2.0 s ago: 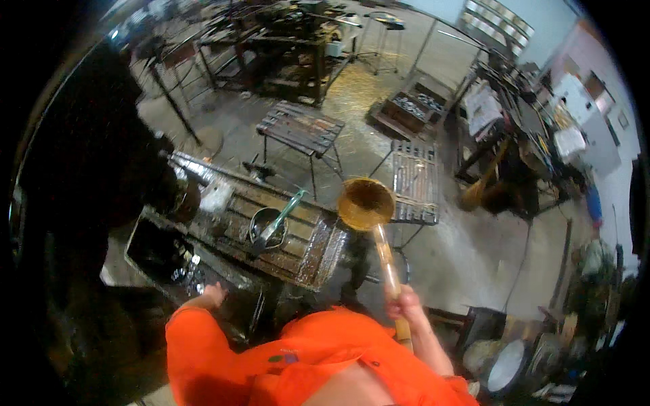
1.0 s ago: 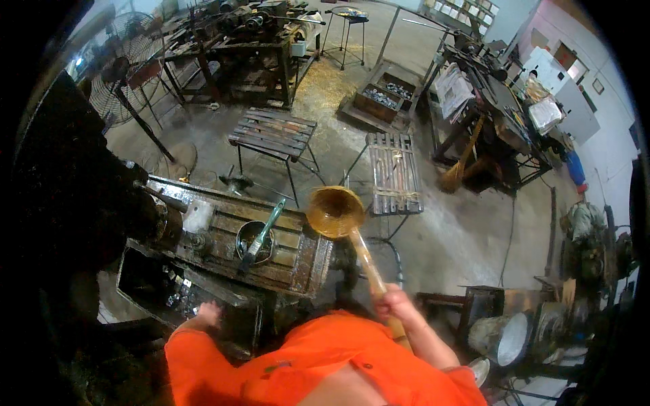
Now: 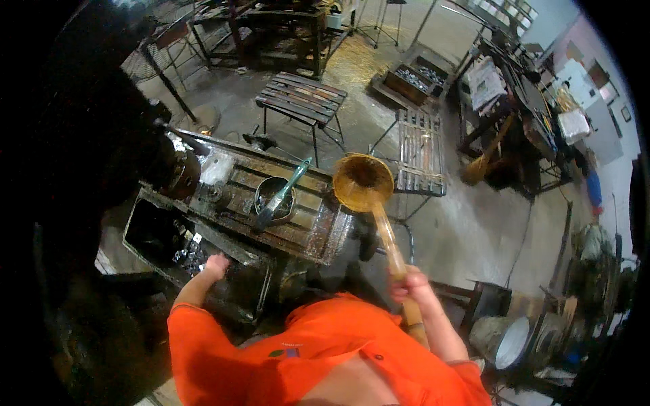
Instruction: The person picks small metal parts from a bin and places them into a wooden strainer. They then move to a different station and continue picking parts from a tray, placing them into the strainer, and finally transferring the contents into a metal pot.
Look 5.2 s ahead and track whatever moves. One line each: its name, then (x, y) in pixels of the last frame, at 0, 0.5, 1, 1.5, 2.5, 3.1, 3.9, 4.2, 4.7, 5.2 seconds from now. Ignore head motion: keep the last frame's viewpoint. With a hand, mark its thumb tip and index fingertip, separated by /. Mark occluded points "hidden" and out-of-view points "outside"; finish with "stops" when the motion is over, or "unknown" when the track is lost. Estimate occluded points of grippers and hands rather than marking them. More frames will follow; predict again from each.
wooden strainer with long handle: (377, 206) (366, 234) (355, 241) (351, 241) (349, 240) (353, 240) (349, 243) (351, 244) (348, 239) (352, 237)
handful of small metal nuts: (225, 265) (224, 260) (333, 217) (327, 219) hidden hidden hidden hidden hidden hidden
handful of small metal nuts: hidden hidden hidden hidden hidden hidden hidden (202, 243) (250, 237) hidden
left hand: (220, 270)/(222, 265) (240, 260)/(222, 251) (268, 232)/(259, 217) (244, 273)/(245, 271) (290, 243)/(283, 231) (205, 245)/(197, 231) (208, 243)/(203, 240) (205, 246)/(199, 236) (255, 246)/(243, 225) (244, 218)/(234, 209)
right hand: (403, 282)/(395, 274) (431, 281)/(405, 280) (432, 272)/(413, 280) (434, 274)/(409, 284) (432, 271)/(408, 281) (437, 269)/(411, 280) (426, 283)/(400, 294) (427, 283)/(402, 291) (420, 262)/(394, 270) (427, 257)/(399, 266)

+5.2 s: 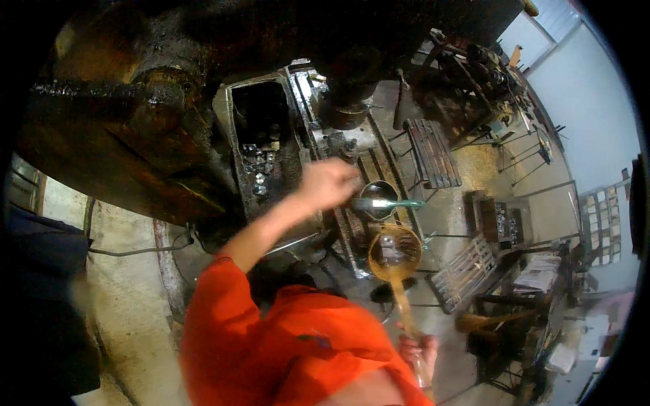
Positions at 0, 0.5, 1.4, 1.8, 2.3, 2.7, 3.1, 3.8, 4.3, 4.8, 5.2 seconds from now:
handful of small metal nuts: hidden hidden hidden hidden hidden (269, 180) (281, 178) (399, 247) hidden hidden hidden
left hand: (350, 188)/(349, 175) (254, 187)/(256, 180) (239, 188)/(246, 174) (239, 187)/(246, 173) (249, 193)/(252, 172) (265, 191)/(263, 171) (293, 194)/(285, 167) (388, 266)/(406, 246) (270, 176)/(276, 163) (260, 199)/(263, 196) (263, 210)/(267, 204)
right hand: (427, 336)/(402, 325) (421, 340)/(395, 329) (413, 346)/(387, 326) (412, 343)/(386, 326) (409, 346)/(382, 324) (411, 344)/(384, 325) (423, 338)/(395, 322) (425, 330)/(399, 318) (434, 330)/(406, 321) (432, 334)/(404, 326) (432, 335)/(405, 329)

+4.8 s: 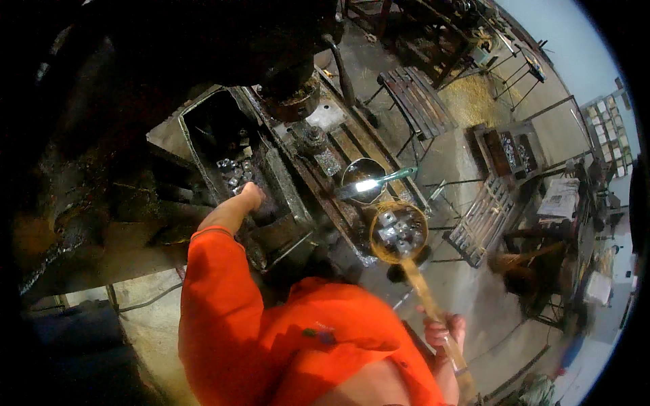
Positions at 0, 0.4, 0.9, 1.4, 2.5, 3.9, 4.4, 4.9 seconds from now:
handful of small metal nuts: hidden (272, 207) hidden hidden (403, 238) hidden hidden hidden
left hand: (255, 206)/(258, 201) (261, 216)/(264, 208) (266, 227)/(267, 223) (271, 223)/(272, 220) (387, 261)/(402, 253) (253, 173)/(243, 160) (257, 175)/(258, 164) (252, 170)/(255, 161)

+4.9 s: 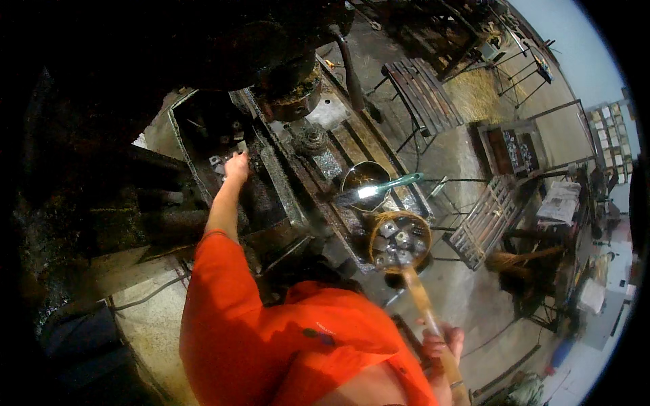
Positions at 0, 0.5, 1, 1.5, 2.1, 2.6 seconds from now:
handful of small metal nuts: hidden (243, 161) (249, 168) (253, 160) (246, 160) (307, 204)
left hand: (245, 165)/(249, 156) (246, 171)/(246, 161) (250, 177)/(245, 165) (259, 164)/(245, 157) (254, 161)/(240, 158) (317, 219)/(310, 195)

